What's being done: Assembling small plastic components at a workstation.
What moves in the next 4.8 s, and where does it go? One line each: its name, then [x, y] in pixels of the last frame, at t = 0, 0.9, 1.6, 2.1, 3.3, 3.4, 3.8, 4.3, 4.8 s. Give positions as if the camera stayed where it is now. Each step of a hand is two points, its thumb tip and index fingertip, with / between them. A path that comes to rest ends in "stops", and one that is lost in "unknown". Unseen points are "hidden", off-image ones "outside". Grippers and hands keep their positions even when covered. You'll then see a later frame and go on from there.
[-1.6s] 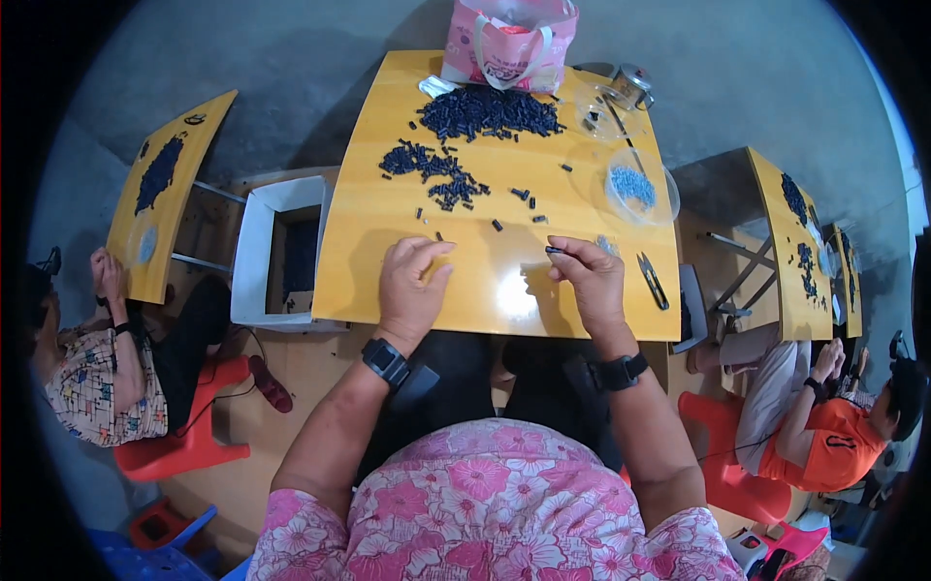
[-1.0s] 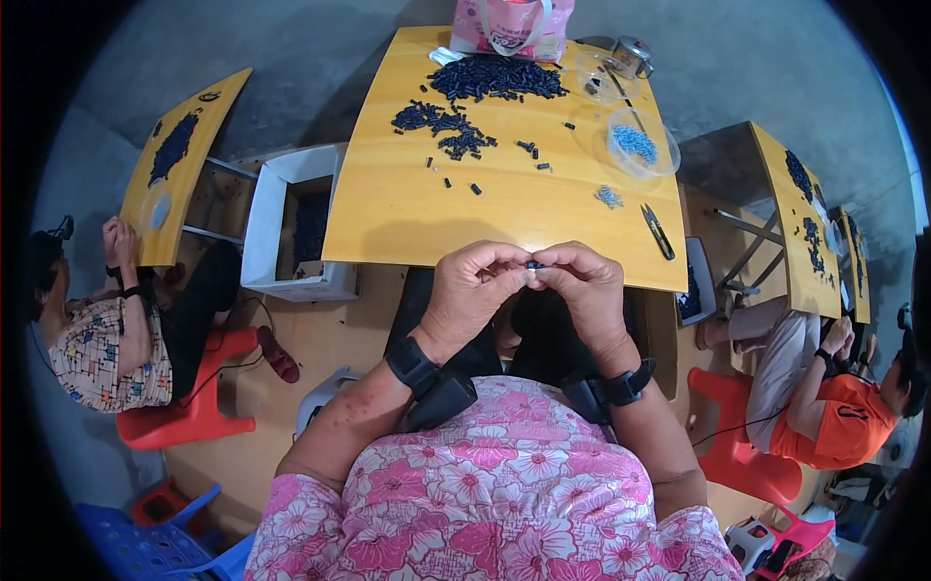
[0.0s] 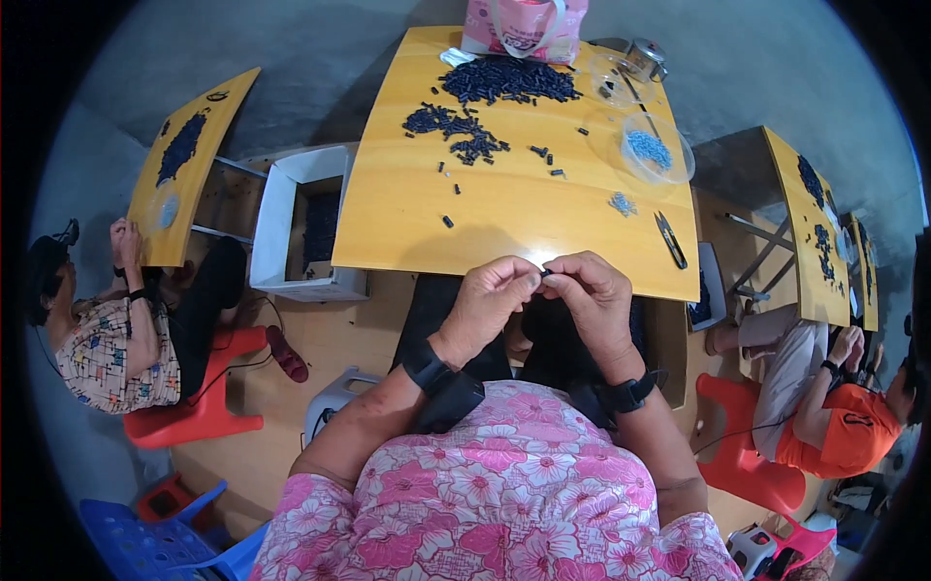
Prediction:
small dark plastic component: [545, 273] [547, 266] [535, 273] [532, 270] [531, 261] stops
left hand: [531, 279]/[543, 284] [443, 234]/[440, 217] [528, 275]/[536, 273] [527, 276]/[529, 276] [527, 267]/[525, 263] stops
right hand: [552, 281]/[548, 272] [552, 270]/[551, 266] [541, 278]/[541, 271] [544, 277]/[536, 268] [572, 200]/[574, 200] [566, 212]/[568, 210] [562, 235]/[562, 228] [558, 242]/[553, 234] [554, 247]/[551, 235]

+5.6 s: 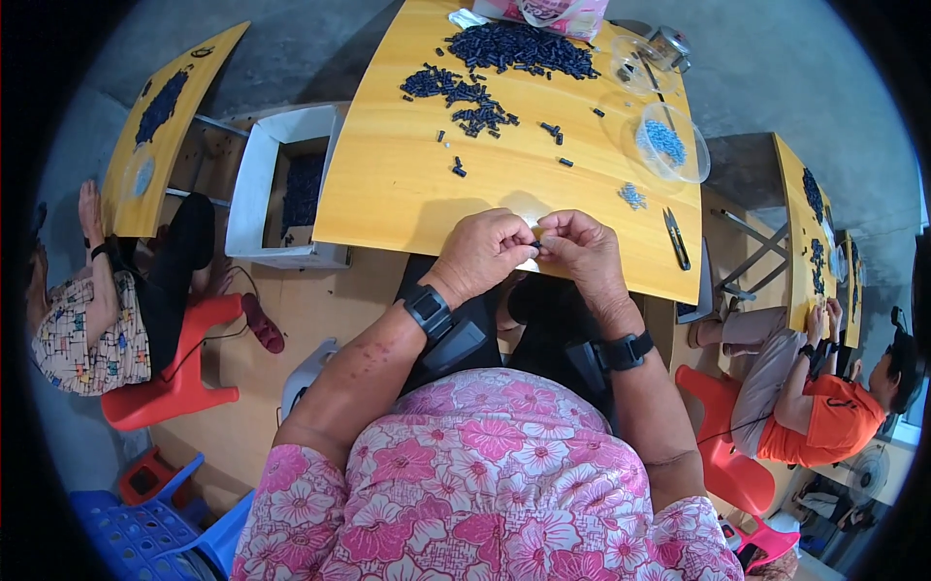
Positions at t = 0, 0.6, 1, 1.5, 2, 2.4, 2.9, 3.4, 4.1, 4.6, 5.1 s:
left hand: [528, 253]/[524, 245] [526, 253]/[521, 246] [523, 242]/[524, 236] stops

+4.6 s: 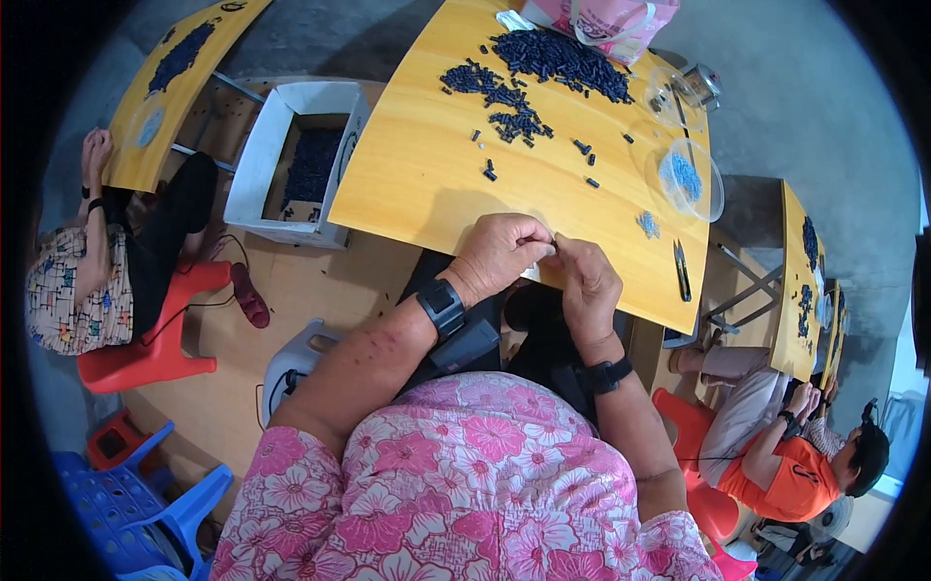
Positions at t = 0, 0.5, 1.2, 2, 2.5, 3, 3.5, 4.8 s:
small dark plastic component: [553, 243] [553, 249] [538, 270] [537, 265] [532, 253] [538, 248] stops
tiny dark plastic insert: [489, 164] [489, 164] [491, 166] [533, 201] [543, 214] [552, 228] [562, 242] hidden
left hand: [542, 246]/[545, 243] [544, 253]/[542, 249] [534, 274]/[529, 270] [531, 271]/[527, 265] [527, 260]/[526, 253] [531, 255]/[528, 248] [527, 254]/[526, 248] [534, 257]/[534, 250]
right hand: [564, 259]/[557, 243] [570, 262]/[560, 245] [505, 170]/[501, 165] [538, 212]/[539, 207] [561, 242]/[564, 236] stops

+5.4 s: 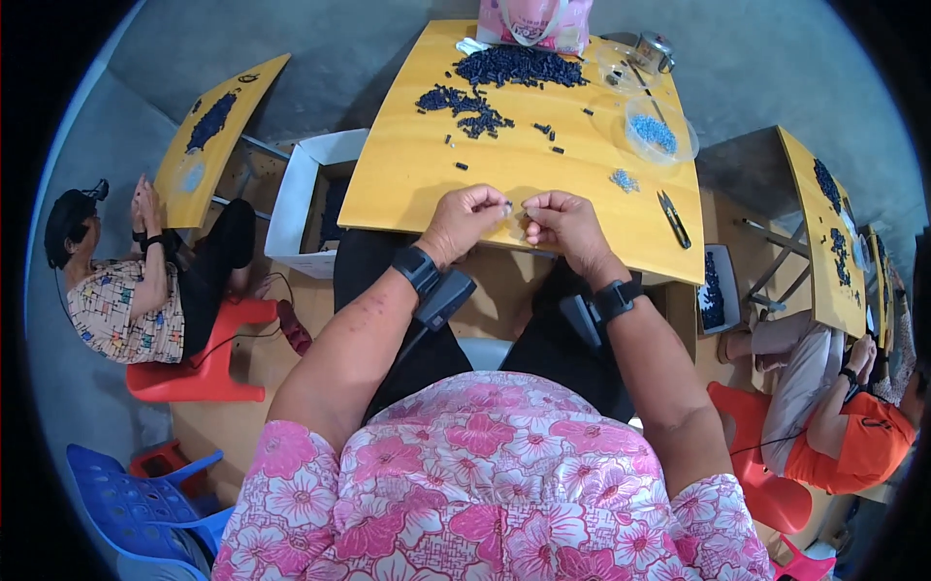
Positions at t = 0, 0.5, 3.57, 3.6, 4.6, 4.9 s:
small dark plastic component: [508, 205] [522, 226] [526, 229] [526, 229] [523, 232] [527, 224]
left hand: [504, 209]/[505, 210] [514, 235]/[513, 229] stops
right hand: [532, 209]/[524, 210] [536, 220]/[530, 218] [537, 225]/[532, 221] [538, 225]/[532, 221] [538, 235]/[528, 227] [535, 223]/[525, 212]

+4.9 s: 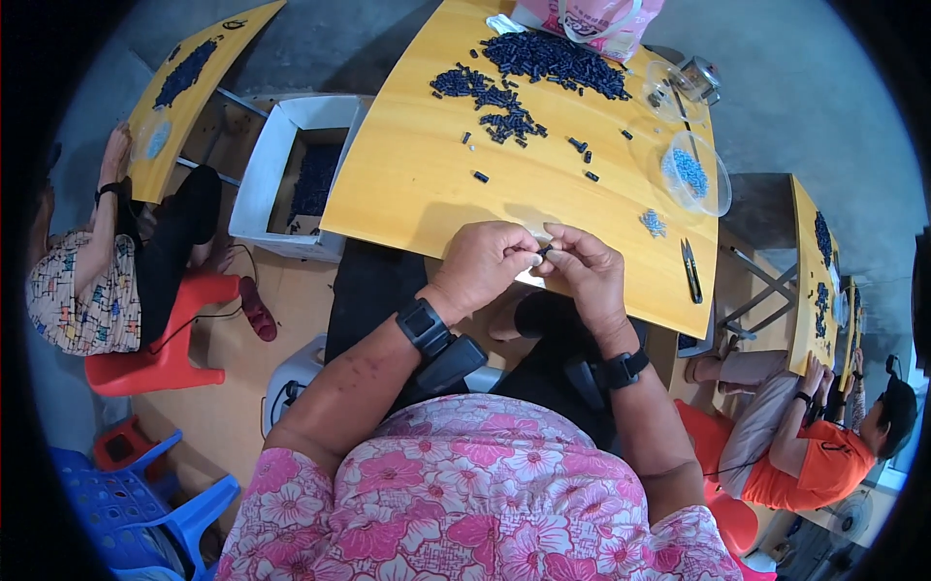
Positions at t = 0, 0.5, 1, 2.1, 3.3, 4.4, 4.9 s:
left hand: [530, 258]/[529, 252] [533, 254]/[531, 250] [535, 260]/[532, 254] [532, 253]/[530, 247] [532, 259]/[530, 256] [538, 277]/[528, 262] [533, 279]/[531, 262]
right hand: [552, 252]/[545, 237] [560, 248]/[548, 237] [557, 248]/[544, 244] [552, 242]/[544, 241] [547, 253]/[545, 254] [503, 214]/[496, 207] [493, 215]/[490, 209]

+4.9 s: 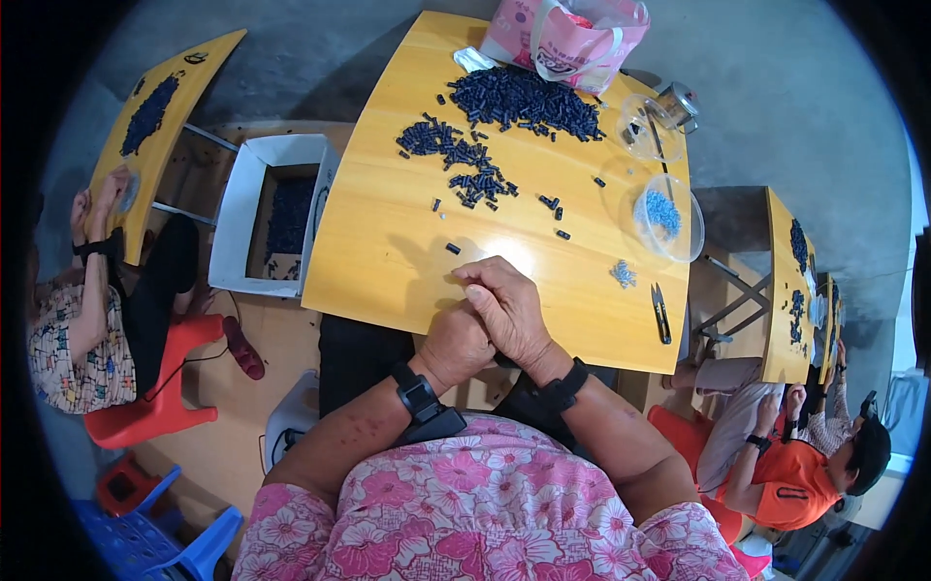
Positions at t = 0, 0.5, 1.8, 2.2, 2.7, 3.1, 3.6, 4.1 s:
small dark plastic component: hidden hidden [525, 345] [628, 372] hidden hidden hidden hidden
left hand: [506, 334]/[504, 317] [507, 332]/[508, 308] [527, 356]/[527, 360] [500, 355]/[507, 353] unknown
right hand: [465, 288]/[462, 274] [458, 297]/[462, 275] [522, 367]/[520, 340] [621, 379]/[632, 359] [630, 394]/[640, 380] [628, 393]/[628, 381] [602, 382]/[596, 377] [536, 271]/[526, 261]

